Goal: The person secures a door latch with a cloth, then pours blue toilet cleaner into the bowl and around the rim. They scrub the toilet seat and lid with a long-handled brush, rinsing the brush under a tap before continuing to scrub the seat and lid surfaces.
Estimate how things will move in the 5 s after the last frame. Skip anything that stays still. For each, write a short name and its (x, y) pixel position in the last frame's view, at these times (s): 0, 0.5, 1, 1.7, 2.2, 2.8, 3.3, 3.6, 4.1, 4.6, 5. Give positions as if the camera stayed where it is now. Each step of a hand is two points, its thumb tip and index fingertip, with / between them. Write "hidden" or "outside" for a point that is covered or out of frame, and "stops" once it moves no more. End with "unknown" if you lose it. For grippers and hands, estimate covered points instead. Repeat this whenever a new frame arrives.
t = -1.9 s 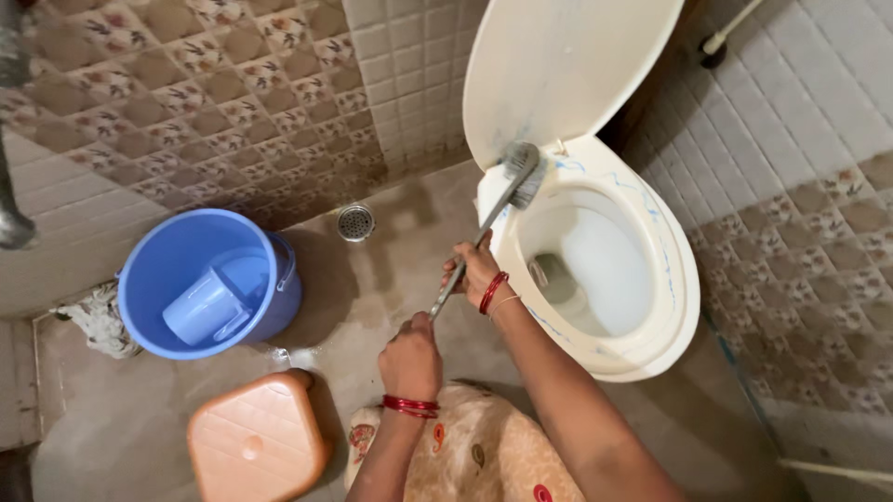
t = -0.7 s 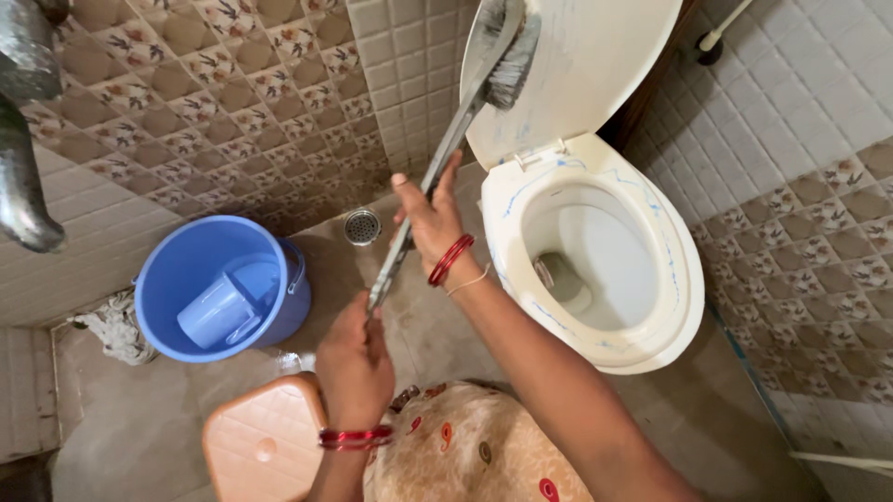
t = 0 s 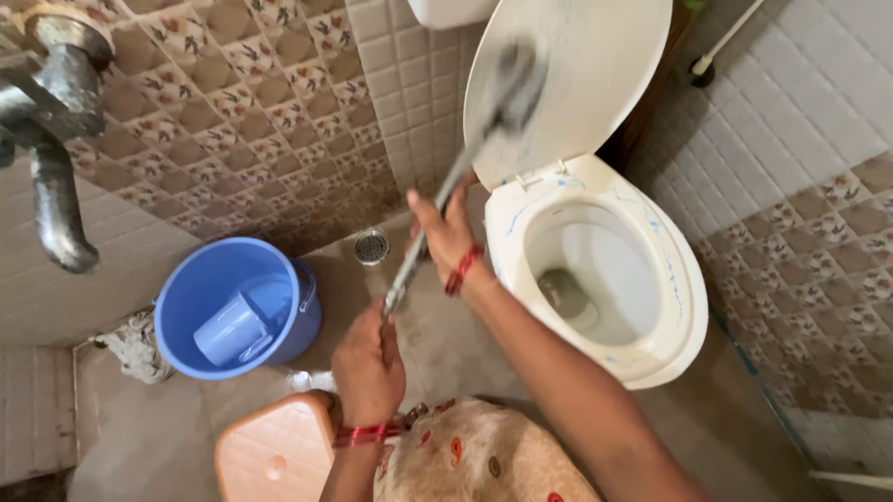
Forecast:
grey long-handled toilet brush: (466, 159) (471, 237) (485, 120) (509, 110) (500, 220) (542, 134) (502, 137) (477, 173) (586, 122) (492, 174) (518, 128)
left hand: (389, 322)/(390, 304) (409, 341)/(410, 325) (415, 295)/(413, 278) (436, 277)/(434, 265) (442, 307)/(436, 308) (466, 274)/(468, 257) (466, 287)/(470, 294) (472, 306)/(474, 305) (535, 241)/(526, 239) (489, 306)/(499, 316) (506, 268)/(509, 280)
right hand: (413, 198)/(468, 176) (431, 250)/(468, 243) (433, 171)/(495, 144) (457, 161)/(521, 134) (465, 233)/(505, 231) (493, 171)/(535, 165) (445, 213)/(511, 179) (443, 241)/(493, 201) (536, 152)/(583, 149) (455, 243)/(514, 193) (476, 201)/(535, 159)

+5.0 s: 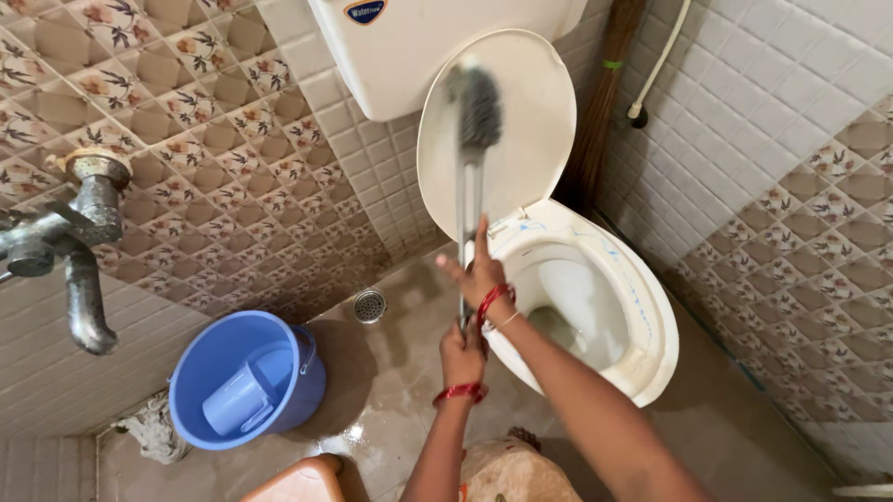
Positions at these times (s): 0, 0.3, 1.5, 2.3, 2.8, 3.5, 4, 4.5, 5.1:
grey long-handled toilet brush: (470, 194) (532, 168) (532, 194) (487, 189) (457, 248) (452, 271) (522, 213) (473, 217) (523, 189)
left hand: (475, 318)/(481, 329) (499, 274)/(496, 278) (501, 287)/(494, 298) (480, 318)/(486, 332) (472, 362)/(481, 374) (466, 380)/(476, 390) (493, 308)/(483, 314) (486, 341)/(496, 352) (501, 304)/(496, 319)
right hand: (441, 261)/(490, 218) (487, 200)/(540, 183) (488, 222)/(539, 208) (452, 262)/(506, 218) (437, 314)/(479, 263) (433, 333)/(473, 284) (485, 239)/(531, 228) (450, 292)/(496, 239) (483, 239)/(538, 209)

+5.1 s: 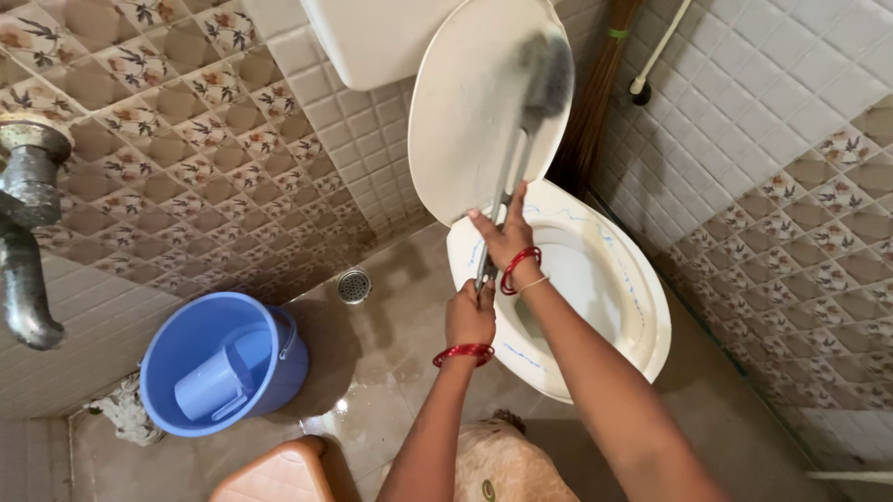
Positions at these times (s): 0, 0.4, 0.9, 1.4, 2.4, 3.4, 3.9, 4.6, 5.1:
grey long-handled toilet brush: (513, 162) (518, 187) (482, 198) (473, 193) (508, 184) (437, 247) (447, 264) (453, 277) (439, 195)
left hand: (488, 283)/(483, 299) (492, 286)/(484, 301) (472, 316)/(474, 330) (467, 325)/(476, 337) (485, 304)/(480, 313) (447, 365)/(453, 375) (439, 366)/(438, 379) (429, 370)/(422, 382) (425, 330)/(422, 343)
right hand: (471, 215)/(529, 183) (481, 226)/(533, 205) (446, 260)/(499, 218) (441, 267)/(494, 220) (474, 242)/(524, 209) (417, 313)/(459, 257) (423, 315)/(466, 274) (424, 315)/(467, 285) (408, 271)/(458, 226)

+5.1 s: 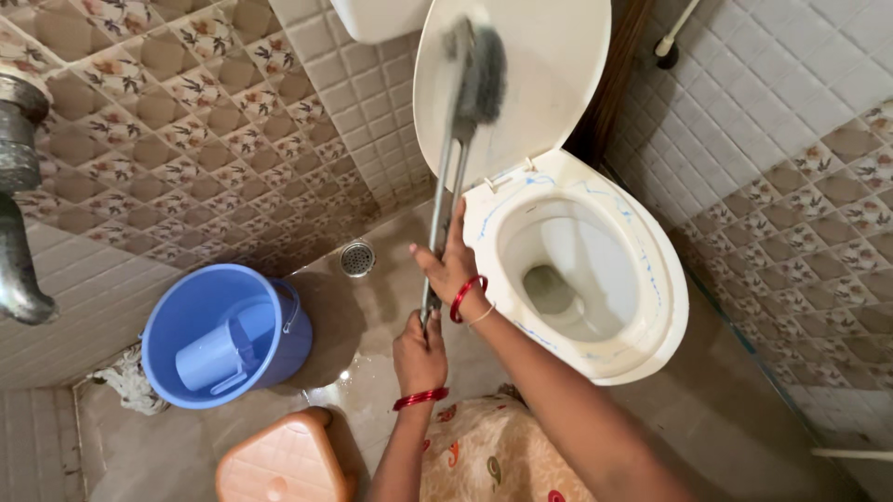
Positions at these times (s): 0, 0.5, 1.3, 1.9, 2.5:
grey long-handled toilet brush: (451, 170) (481, 211) (453, 256) (487, 237) (496, 238)
left hand: (435, 313)/(432, 325) (440, 319)/(430, 332) (425, 345)/(419, 365) (445, 324)/(442, 335) (471, 318)/(462, 330)
right hand: (417, 251)/(469, 203) (440, 263)/(488, 236) (428, 287)/(469, 272) (455, 265)/(496, 257) (474, 262)/(510, 249)

